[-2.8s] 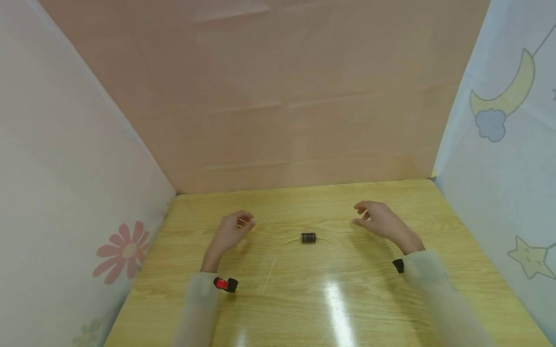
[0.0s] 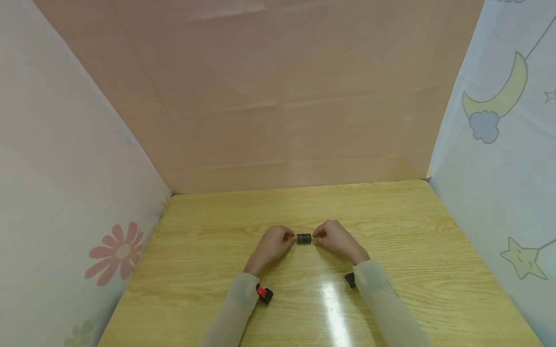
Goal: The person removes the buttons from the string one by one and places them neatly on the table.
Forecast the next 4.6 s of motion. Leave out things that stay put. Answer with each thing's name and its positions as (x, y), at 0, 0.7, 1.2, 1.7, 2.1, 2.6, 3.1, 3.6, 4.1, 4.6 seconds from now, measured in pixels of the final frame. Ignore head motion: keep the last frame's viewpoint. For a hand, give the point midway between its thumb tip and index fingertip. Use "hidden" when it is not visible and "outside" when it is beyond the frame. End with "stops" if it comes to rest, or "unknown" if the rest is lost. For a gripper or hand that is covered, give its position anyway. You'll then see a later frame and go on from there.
yellow string with stack of dark buttons: (304, 238) (305, 238) (304, 238) (304, 238) (303, 239) (302, 238) (301, 233) (301, 230) (300, 226) (300, 223)
left hand: (299, 241) (300, 242) (300, 242) (299, 242) (299, 242) (298, 241) (296, 237) (295, 233) (294, 230) (295, 227)
right hand: (317, 242) (317, 242) (317, 243) (317, 243) (317, 241) (316, 239) (316, 235) (315, 232) (315, 230) (315, 227)

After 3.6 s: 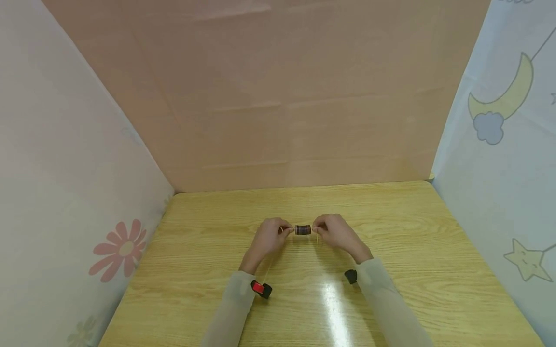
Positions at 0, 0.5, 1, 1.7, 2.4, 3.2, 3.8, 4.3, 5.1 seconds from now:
yellow string with stack of dark buttons: (303, 229) (302, 225) (303, 222) (303, 217) (304, 220) stops
left hand: (297, 233) (297, 229) (297, 226) (298, 221) (299, 222) (302, 221) (297, 222) (295, 223) (301, 224)

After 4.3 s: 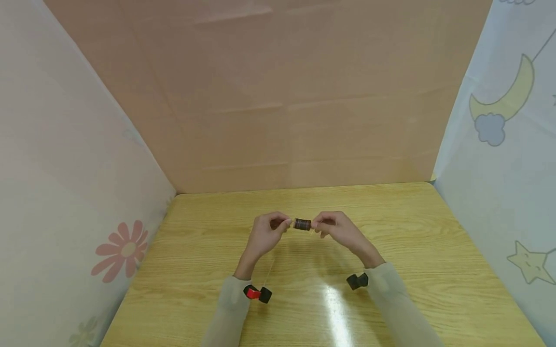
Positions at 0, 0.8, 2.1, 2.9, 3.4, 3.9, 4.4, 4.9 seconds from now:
yellow string with stack of dark buttons: (302, 225) (305, 224) (314, 225) stops
left hand: (296, 224) (302, 225) (308, 230) (311, 228) (309, 228) (311, 229) (310, 229) (306, 229)

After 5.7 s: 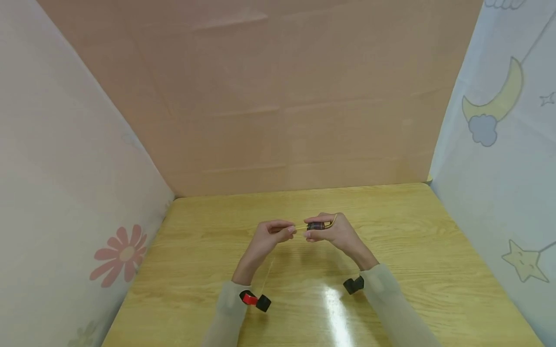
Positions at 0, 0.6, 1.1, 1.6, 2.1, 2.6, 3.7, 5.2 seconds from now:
small pale yellow button: (296, 229) (288, 230) (281, 231) (278, 234) (276, 234) (274, 235) hidden hidden
left hand: (298, 230) (292, 230) (284, 232) (280, 235) (278, 235) (275, 235) (274, 235) (279, 226)

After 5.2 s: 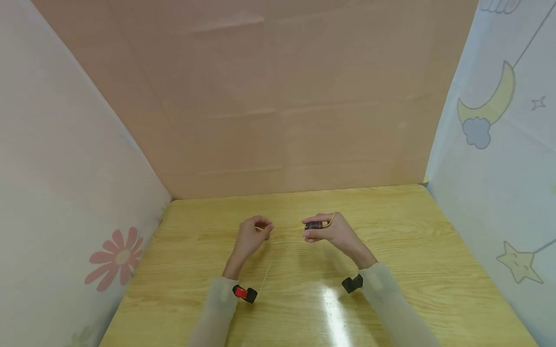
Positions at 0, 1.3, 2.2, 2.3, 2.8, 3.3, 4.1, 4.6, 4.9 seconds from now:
left hand: (277, 228) (305, 233) (307, 234) (307, 234) (305, 234) (306, 235) (299, 235) stops

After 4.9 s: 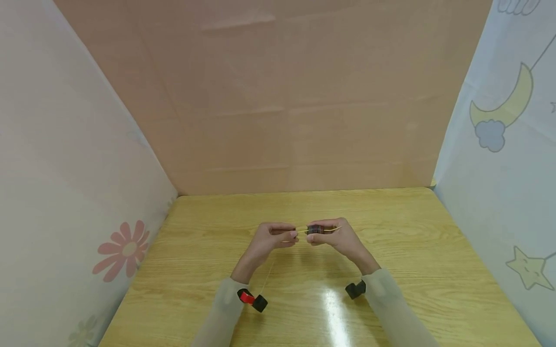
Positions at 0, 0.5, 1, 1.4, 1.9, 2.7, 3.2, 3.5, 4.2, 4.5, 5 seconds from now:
round brown button: (295, 238) hidden hidden hidden hidden (270, 234) stops
black button: (295, 228) (292, 230) (288, 229) (284, 230) (275, 229) (264, 228) (261, 231) stops
left hand: (300, 234) (298, 234) (293, 233) (288, 233) (278, 233) (267, 233) stops

